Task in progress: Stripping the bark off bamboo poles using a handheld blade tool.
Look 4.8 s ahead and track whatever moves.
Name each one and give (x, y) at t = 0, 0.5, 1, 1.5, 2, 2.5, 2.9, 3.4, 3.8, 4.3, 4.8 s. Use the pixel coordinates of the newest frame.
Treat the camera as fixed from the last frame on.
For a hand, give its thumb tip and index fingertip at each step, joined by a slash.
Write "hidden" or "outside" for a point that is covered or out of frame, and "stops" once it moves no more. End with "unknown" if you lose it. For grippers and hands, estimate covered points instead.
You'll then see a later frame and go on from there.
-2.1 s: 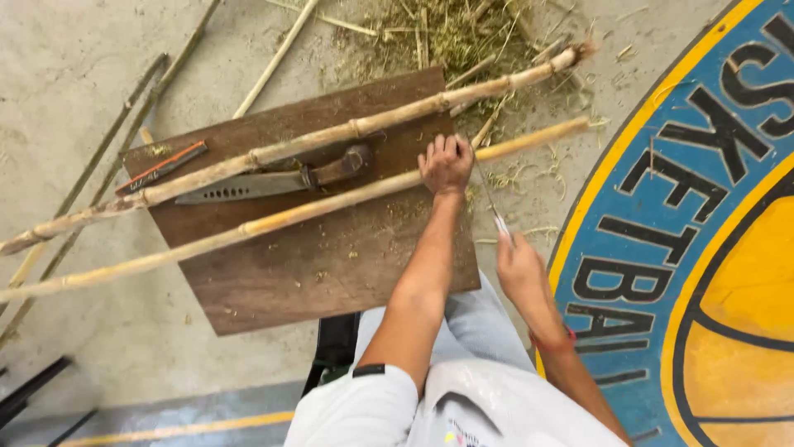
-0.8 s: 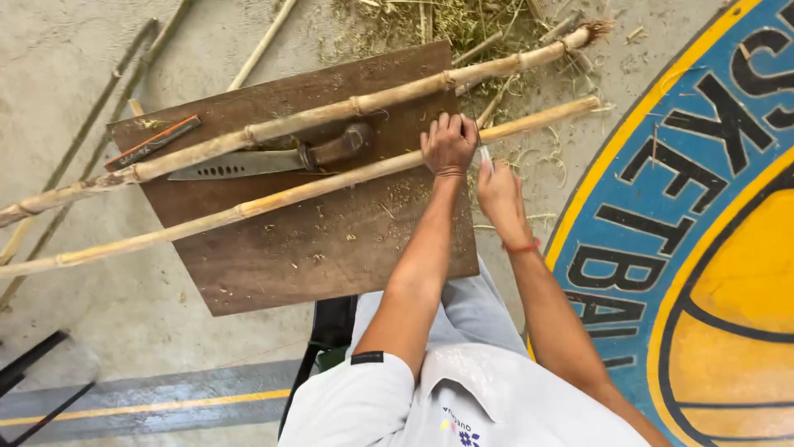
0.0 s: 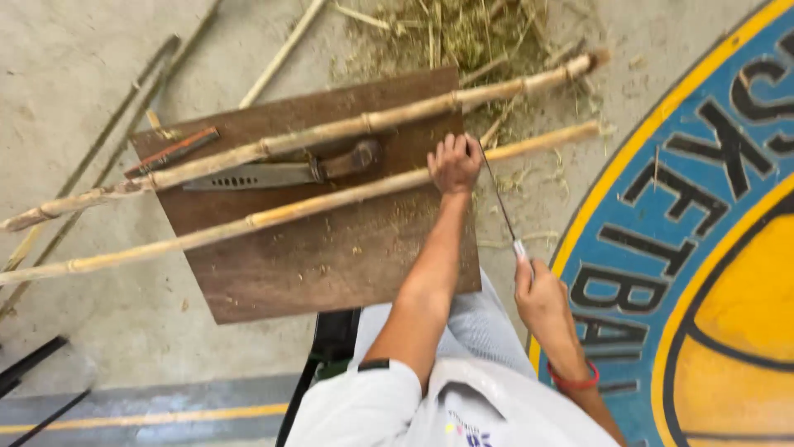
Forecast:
small hand saw with white handle: (511, 231) (511, 230) (508, 234) (514, 225) (512, 228) (520, 250) (516, 241) (488, 192) (491, 195) (496, 208) (478, 180)
right hand: (518, 262)/(522, 274) (517, 252)/(520, 263) (515, 255)/(520, 265) (521, 258)/(525, 272) (526, 254)/(526, 274) (537, 282)/(533, 300) (531, 270)/(530, 289) (489, 198)/(494, 209) (497, 209)/(504, 221) (505, 229)/(509, 244) (480, 182)/(483, 195)

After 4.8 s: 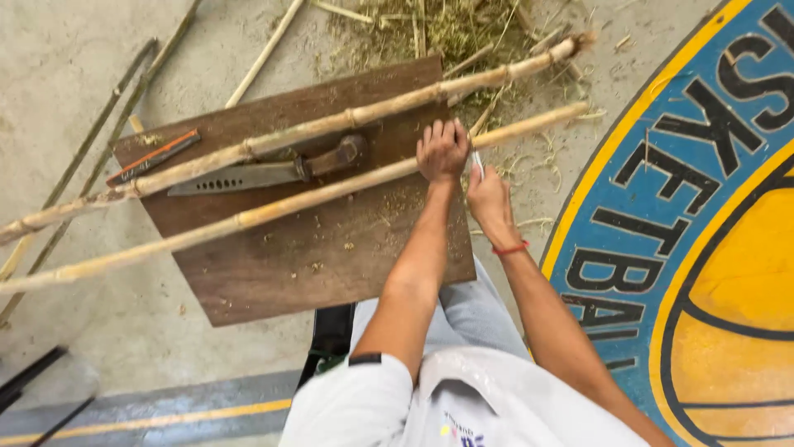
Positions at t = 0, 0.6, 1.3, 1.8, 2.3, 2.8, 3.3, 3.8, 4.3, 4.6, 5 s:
thin peeled yellowish bamboo pole: (285, 206) (289, 191) (287, 188) (281, 195) (284, 184) (290, 176) (289, 184) (282, 185) (294, 193) (301, 206) (311, 239)
small hand saw with white handle: (476, 160) (484, 160) (502, 198) (493, 183) (490, 178) (487, 170) (486, 173) (504, 203) (530, 211) (535, 217) (527, 211)
left hand: (459, 120)/(455, 131) (459, 160)/(443, 152) (461, 161)/(466, 132) (458, 162)/(463, 136) (452, 125)/(441, 130) (446, 111)/(416, 98) (443, 117)/(417, 99) (440, 118)/(413, 101) (441, 179)/(427, 151) (438, 196)/(441, 177) (438, 201)/(443, 182)
right hand: (478, 163)/(482, 176) (487, 170)/(489, 185) (509, 221)/(511, 235) (499, 198)/(500, 208) (494, 196)/(496, 207) (491, 192)/(492, 203) (490, 183)/(490, 195) (513, 221)/(511, 234) (533, 229)/(535, 239) (533, 235)/(537, 243) (526, 222)/(528, 227)

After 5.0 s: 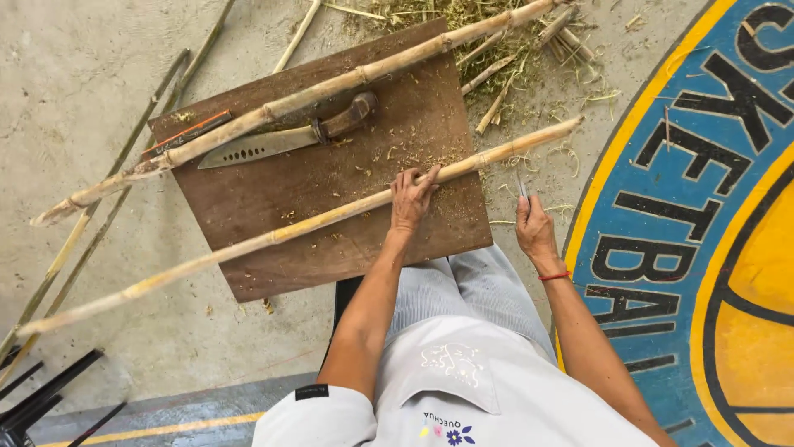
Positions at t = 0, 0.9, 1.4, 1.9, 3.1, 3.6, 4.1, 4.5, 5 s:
small hand saw with white handle: (521, 186) (498, 194) (500, 205) (492, 200) (504, 218) (495, 196) (508, 218) (475, 164) (500, 218)
left hand: (435, 184)/(438, 163) (461, 139)/(453, 149) (460, 137)/(453, 148) (456, 136)/(450, 147) (458, 141)/(453, 150) (458, 138)/(452, 147) (456, 136)/(451, 149) stops
right hand: (520, 196)/(524, 202) (511, 215)/(511, 230) (512, 227)/(514, 243) (502, 215)/(507, 228) (516, 237)/(520, 251) (506, 213)/(512, 227) (521, 241)/(524, 256) (481, 173)/(489, 186) (513, 241)/(516, 260)

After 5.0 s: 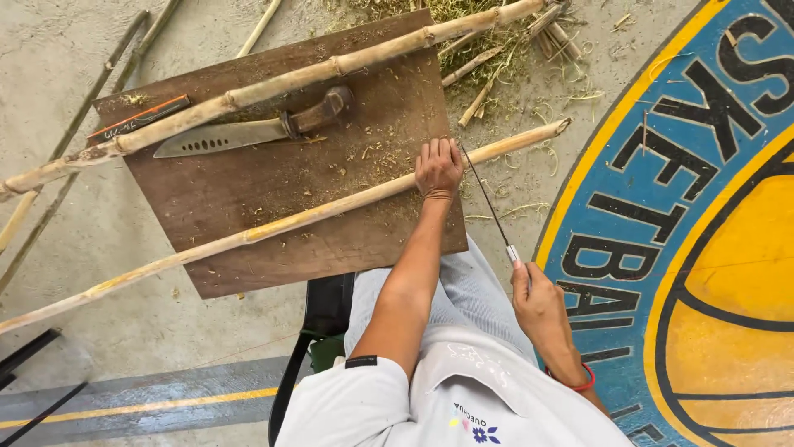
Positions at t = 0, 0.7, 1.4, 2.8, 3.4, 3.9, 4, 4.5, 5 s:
small hand saw with white handle: (504, 237) (469, 160) (484, 122) (474, 143) (507, 237) (493, 197) (481, 181) (487, 180) (505, 222)
right hand: (517, 264)/(517, 281) (475, 168)/(481, 180) (504, 127)/(498, 158) (474, 151)/(478, 171) (521, 265)/(519, 282) (505, 217)/(506, 231) (493, 196)/(495, 209) (499, 187)/(496, 210) (520, 243)/(518, 263)

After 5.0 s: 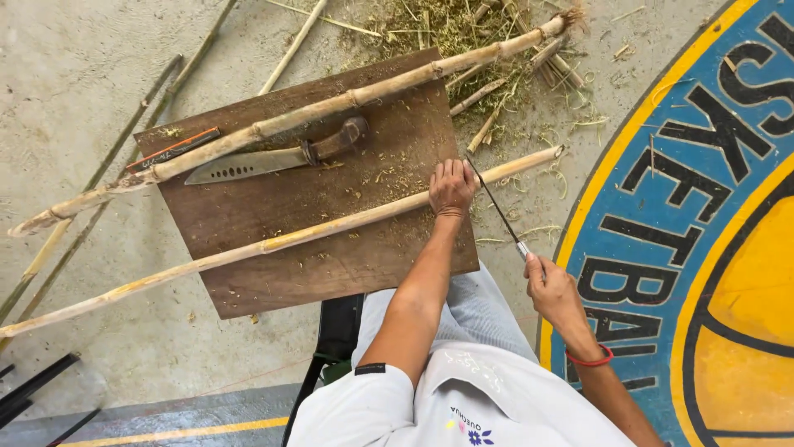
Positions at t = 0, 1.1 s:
thin peeled yellowish bamboo pole: (305, 235) (280, 239)

